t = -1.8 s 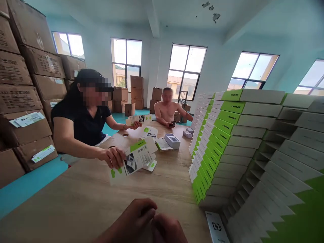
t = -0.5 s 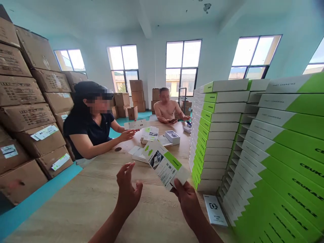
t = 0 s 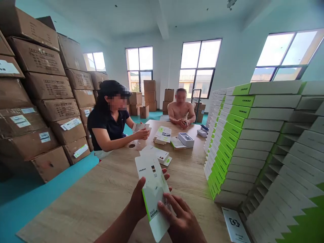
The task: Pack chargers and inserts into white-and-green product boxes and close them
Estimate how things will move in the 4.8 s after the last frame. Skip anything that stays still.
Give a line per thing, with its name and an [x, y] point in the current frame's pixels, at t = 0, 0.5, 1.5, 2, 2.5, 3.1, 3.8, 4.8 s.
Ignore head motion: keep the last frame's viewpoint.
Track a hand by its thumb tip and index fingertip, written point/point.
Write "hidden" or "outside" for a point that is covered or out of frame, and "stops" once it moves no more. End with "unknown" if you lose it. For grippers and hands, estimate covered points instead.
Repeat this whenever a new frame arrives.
white-and-green product box: [153, 192] [160, 198] [171, 191] [177, 192] [176, 187] [168, 187] [161, 183] [169, 219]
left hand: [143, 176]/[163, 171] [157, 202]/[172, 178] [165, 180]/[167, 183] [168, 183]/[174, 189] [169, 183]/[174, 187] [165, 179]/[168, 180] [168, 201]/[157, 171] [145, 222]/[169, 209]
right hand: [168, 216]/[159, 202] [173, 204]/[172, 189] [182, 192]/[176, 196] [188, 187]/[181, 194] unknown

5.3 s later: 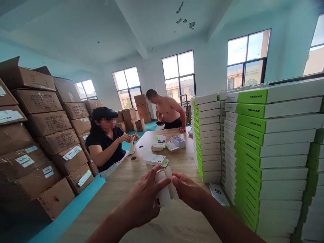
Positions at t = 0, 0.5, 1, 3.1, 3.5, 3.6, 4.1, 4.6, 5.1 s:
white-and-green product box: [164, 186] [162, 185] [157, 187] hidden [159, 198] [147, 201] [159, 201] [157, 203] [155, 205]
left hand: [152, 205]/[171, 180] [152, 198]/[167, 184] [154, 197]/[159, 183] unknown
right hand: [173, 177]/[160, 177] [166, 179]/[159, 182] [160, 181]/[166, 194] [101, 230]/[95, 211] [161, 204]/[161, 203] [163, 205]/[162, 205] [163, 194]/[165, 195] [165, 196]/[167, 193] [161, 200]/[160, 202]

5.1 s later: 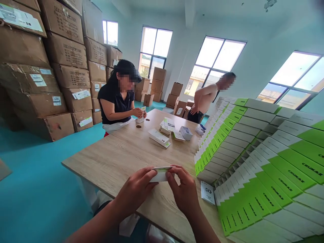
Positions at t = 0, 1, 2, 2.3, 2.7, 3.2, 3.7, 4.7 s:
white-and-green product box: [161, 175] [158, 167] [163, 186] [158, 211] [158, 178] [157, 177] [160, 178] [166, 181]
white insert card with charging logo: [208, 192] [208, 192] [208, 192] [208, 192] [206, 191] [203, 190] [204, 185] [181, 193]
left hand: [155, 181]/[157, 174] [151, 168]/[153, 157] [150, 165]/[152, 166] [154, 192]/[170, 187] [164, 183]/[168, 170] [161, 183]/[165, 172] [162, 182]/[167, 172] [167, 185]/[171, 175]
right hand: [169, 173]/[167, 175] [169, 170]/[167, 162] [174, 185]/[167, 170] [175, 184]/[166, 189] [206, 200]/[202, 190] [206, 201]/[200, 194] [210, 192]/[207, 190] [185, 209]/[180, 198]

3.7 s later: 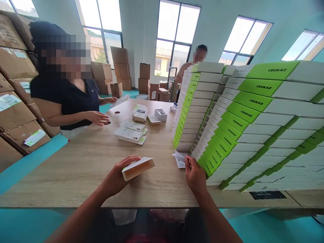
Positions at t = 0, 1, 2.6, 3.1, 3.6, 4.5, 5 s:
white-and-green product box: [138, 168] [146, 168] [161, 135] stops
white-and-green product box: [129, 134] [129, 134] [122, 160] [124, 172] [132, 180] [155, 137] [166, 128]
white insert card with charging logo: [181, 157] [152, 177] hidden hidden hidden hidden hidden
white insert card with charging logo: hidden [181, 161] [182, 160] [168, 172] hidden hidden hidden
left hand: [139, 172]/[142, 160] [144, 172]/[147, 161] [121, 168]/[122, 147] [118, 200]/[133, 167] [123, 209]/[141, 163] [150, 133]/[165, 132] [131, 136]/[137, 125]
right hand: [186, 160]/[184, 159] [160, 188]/[150, 183] [183, 164]/[179, 167] [182, 176]/[179, 172] [152, 173]/[150, 167] unknown

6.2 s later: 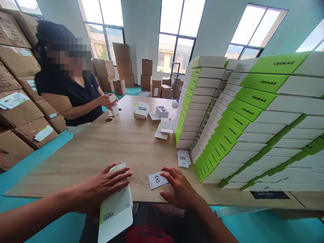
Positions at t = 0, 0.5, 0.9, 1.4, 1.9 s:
white-and-green product box: [116, 201] [124, 172] [126, 170] [137, 160] [157, 121]
white insert card with charging logo: [158, 180] [152, 204] hidden hidden hidden
left hand: [104, 199]/[132, 185] [122, 193]/[139, 158] [127, 184]/[146, 156] [133, 163]/[142, 157] [157, 117]/[159, 121]
right hand: [162, 196]/[159, 178] [164, 207]/[159, 198] [148, 171]/[147, 161] [155, 158]/[158, 161] [163, 134]/[162, 134]

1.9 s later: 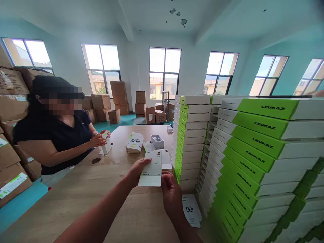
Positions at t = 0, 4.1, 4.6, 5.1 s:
white-and-green product box: [151, 168] [165, 156] [165, 156] hidden
white-and-green product box: hidden [148, 134] [149, 128] [165, 151]
left hand: [153, 155]/[156, 159] [149, 139]/[149, 137] [149, 132]/[149, 130] [155, 166]/[163, 161]

